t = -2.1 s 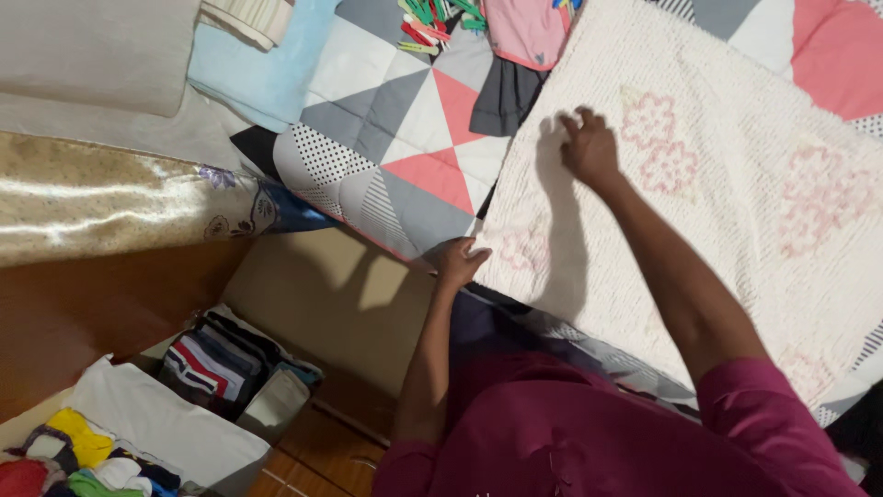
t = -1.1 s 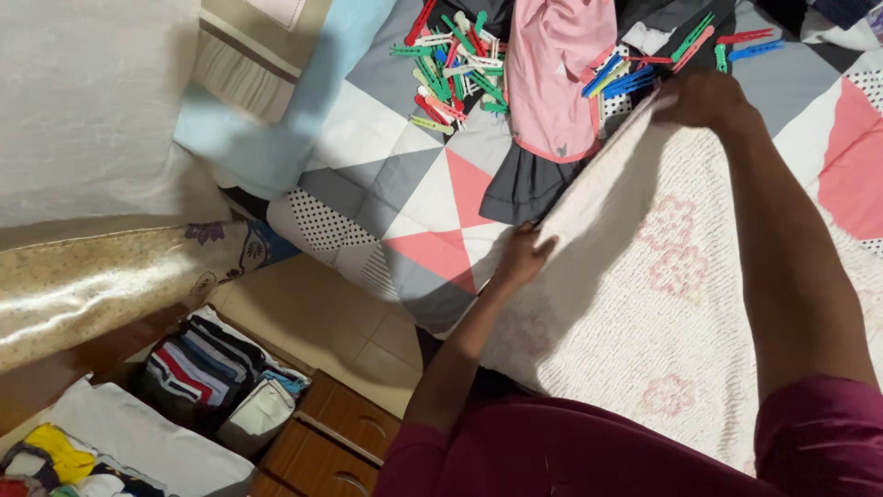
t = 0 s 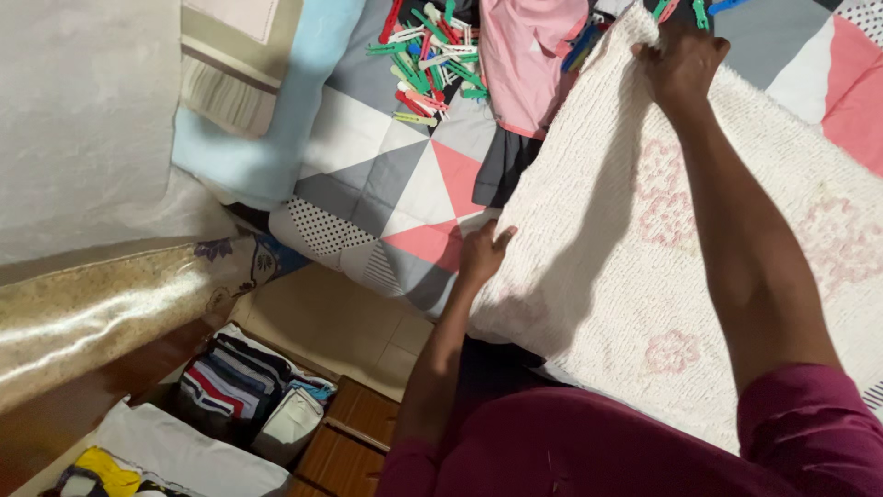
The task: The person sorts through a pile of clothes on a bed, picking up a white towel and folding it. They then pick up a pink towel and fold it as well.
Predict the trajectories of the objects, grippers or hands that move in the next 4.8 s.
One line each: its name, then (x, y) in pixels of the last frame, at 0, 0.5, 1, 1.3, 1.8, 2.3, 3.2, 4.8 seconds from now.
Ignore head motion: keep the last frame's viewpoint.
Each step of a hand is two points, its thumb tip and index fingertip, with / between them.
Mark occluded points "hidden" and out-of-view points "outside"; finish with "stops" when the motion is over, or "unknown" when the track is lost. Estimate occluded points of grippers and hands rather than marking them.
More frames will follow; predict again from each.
white towel with pink flowers: (697, 248) (717, 253) (722, 274) (732, 264) stops
left hand: (513, 232)/(496, 229) (515, 267)/(497, 243) (486, 253)/(469, 242) (527, 256)/(519, 220) (580, 300)/(596, 237) (574, 298)/(585, 224) (669, 294)/(692, 214) (650, 290)/(668, 209)
right hand: (640, 56)/(659, 38) (556, 219)/(576, 188) (502, 268)/(507, 236) (586, 251)/(609, 226) (649, 287)/(676, 263) (663, 252)/(689, 230) (847, 285)/outside (837, 242)/(874, 240)

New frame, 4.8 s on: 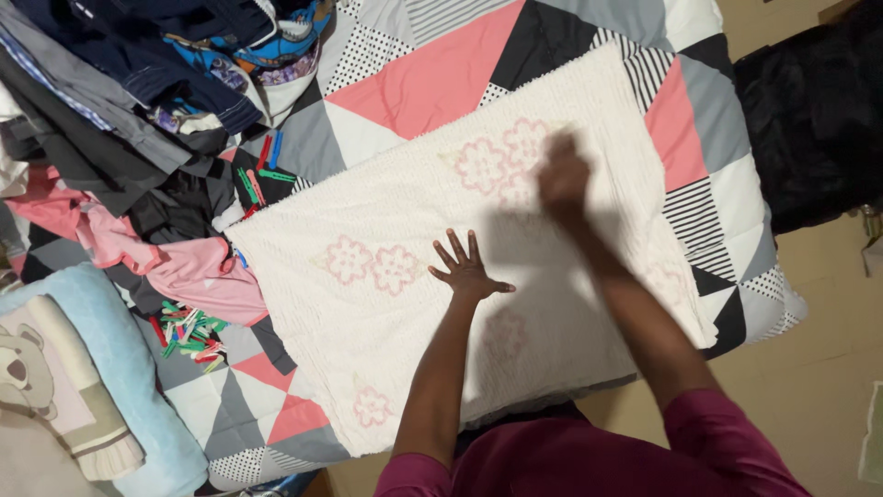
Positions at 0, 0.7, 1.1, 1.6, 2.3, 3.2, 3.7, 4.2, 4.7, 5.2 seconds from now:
white towel with pink flowers: (466, 251) (466, 251) (463, 255) (465, 269) (465, 269) (465, 269) (474, 258) (473, 268) (456, 278) (456, 278)
left hand: (514, 291)/(468, 232) (516, 289)/(467, 229) (515, 276)/(475, 240) (516, 326)/(478, 288) (500, 345)/(464, 318) (390, 363)/(353, 364) (358, 346)/(331, 346) (361, 347)/(342, 336) (385, 333)/(351, 329) (432, 338)/(400, 327)
right hand: (547, 165)/(561, 143) (682, 211)/(700, 194) (646, 266)/(668, 244) (669, 269)/(702, 253) (587, 291)/(613, 259) (491, 336)/(489, 299) (494, 336)/(492, 299) (499, 333)/(497, 297) (498, 332)/(498, 297) (516, 311)/(517, 278)

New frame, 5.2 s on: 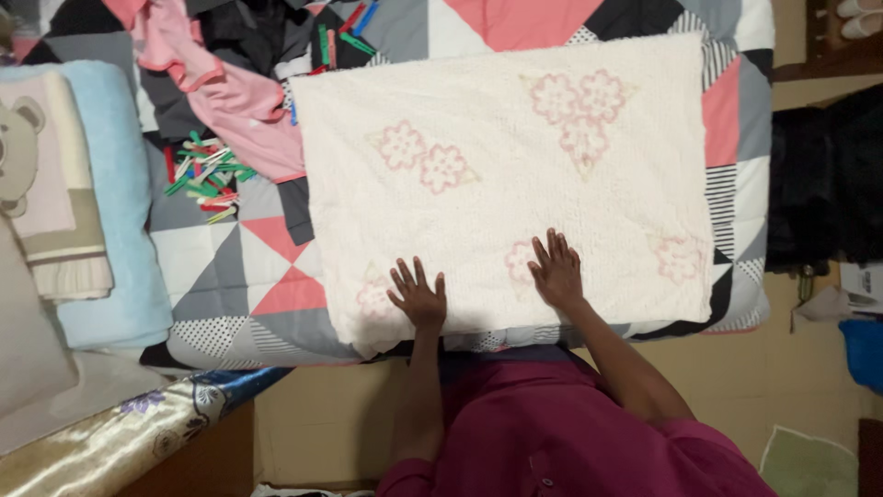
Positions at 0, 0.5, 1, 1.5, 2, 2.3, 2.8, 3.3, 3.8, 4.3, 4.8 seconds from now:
white towel with pink flowers: (508, 196) (508, 196) (505, 195) (494, 196) (465, 201) (460, 197) (463, 200) (465, 200) (442, 205) (447, 212) (442, 214)
left hand: (441, 272)/(413, 254) (438, 272)/(409, 253) (440, 264)/(419, 248) (487, 259)/(477, 242) (502, 250)/(495, 246) (505, 254)/(485, 240) (501, 259)/(491, 237) (511, 266)/(507, 240) (446, 220)/(428, 215) (491, 158)/(477, 126) (502, 70)/(484, 42)
right hand: (528, 262)/(535, 235) (640, 249)/(670, 231) (675, 265)/(697, 263) (588, 236)/(609, 213) (495, 267)/(505, 233) (499, 272)/(497, 252) (509, 245)/(516, 224) (512, 233)/(517, 204) (455, 269)/(455, 240) (504, 168)/(506, 150) (511, 67)/(511, 51)

